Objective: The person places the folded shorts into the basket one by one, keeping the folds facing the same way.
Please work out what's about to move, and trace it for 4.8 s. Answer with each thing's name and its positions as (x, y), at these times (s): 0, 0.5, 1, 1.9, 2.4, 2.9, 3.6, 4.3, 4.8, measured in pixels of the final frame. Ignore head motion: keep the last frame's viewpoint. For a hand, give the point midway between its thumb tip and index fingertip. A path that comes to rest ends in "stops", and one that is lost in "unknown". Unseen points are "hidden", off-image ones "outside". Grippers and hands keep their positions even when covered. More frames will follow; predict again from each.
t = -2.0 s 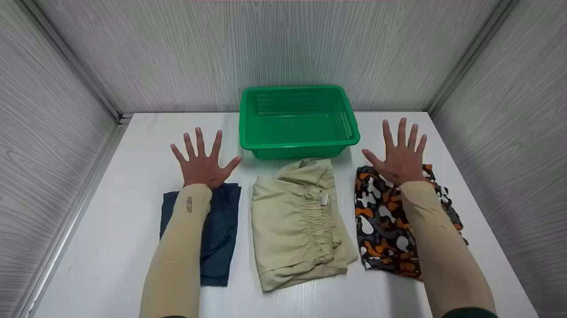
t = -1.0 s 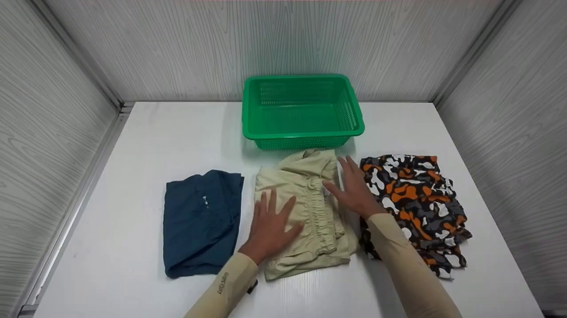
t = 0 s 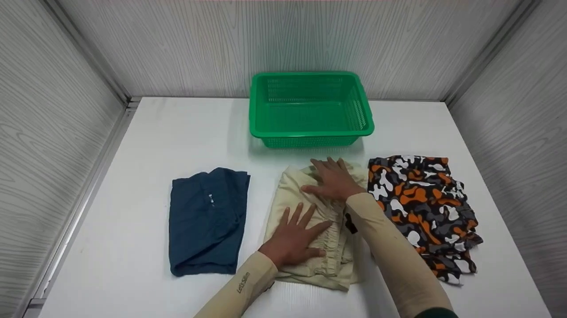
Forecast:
left hand: (324, 232) (311, 232) (306, 223) (315, 208) (323, 214) (315, 223) (303, 209) (287, 197) (287, 193)
right hand: (304, 171) (321, 182) (337, 188) (350, 217) (359, 200) (342, 181) (333, 191) (338, 191) (337, 200)

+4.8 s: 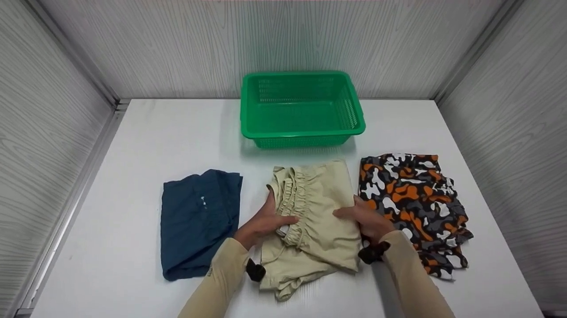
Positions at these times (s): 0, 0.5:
beige folded shorts: (312, 225) (316, 186)
left hand: (280, 194) (281, 160)
right hand: (330, 200) (338, 169)

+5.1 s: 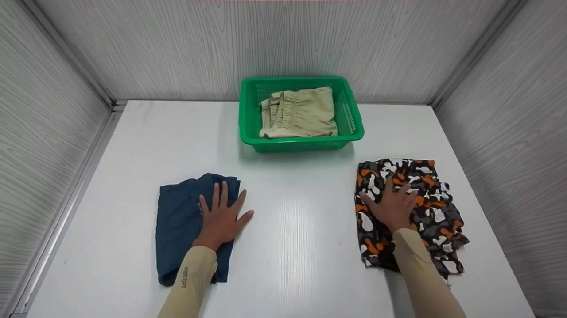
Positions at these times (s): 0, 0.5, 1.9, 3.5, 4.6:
orange camouflage folded shorts: (408, 215) (390, 215) (330, 214) (319, 217) (321, 221)
left hand: (245, 197) (268, 197) (297, 211) (283, 198) (288, 192)
right hand: (372, 181) (347, 191) (303, 234) (349, 178) (345, 197)

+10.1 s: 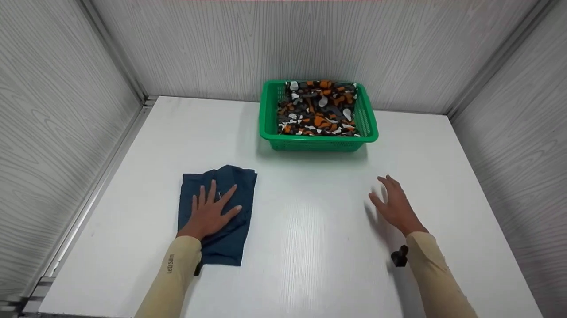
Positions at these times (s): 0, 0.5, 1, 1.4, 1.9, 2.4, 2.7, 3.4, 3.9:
dark blue folded shorts: (216, 215) (269, 212) (309, 204) (322, 208) (336, 210) (339, 214) (338, 215) (335, 218) hidden
left hand: (236, 190) (294, 201) (342, 205) (356, 223) (340, 245) (325, 205) (302, 193) (316, 200) unknown
right hand: (370, 180) (367, 180) (358, 173) (354, 172) (354, 190) (354, 193) (355, 193) (350, 191) unknown

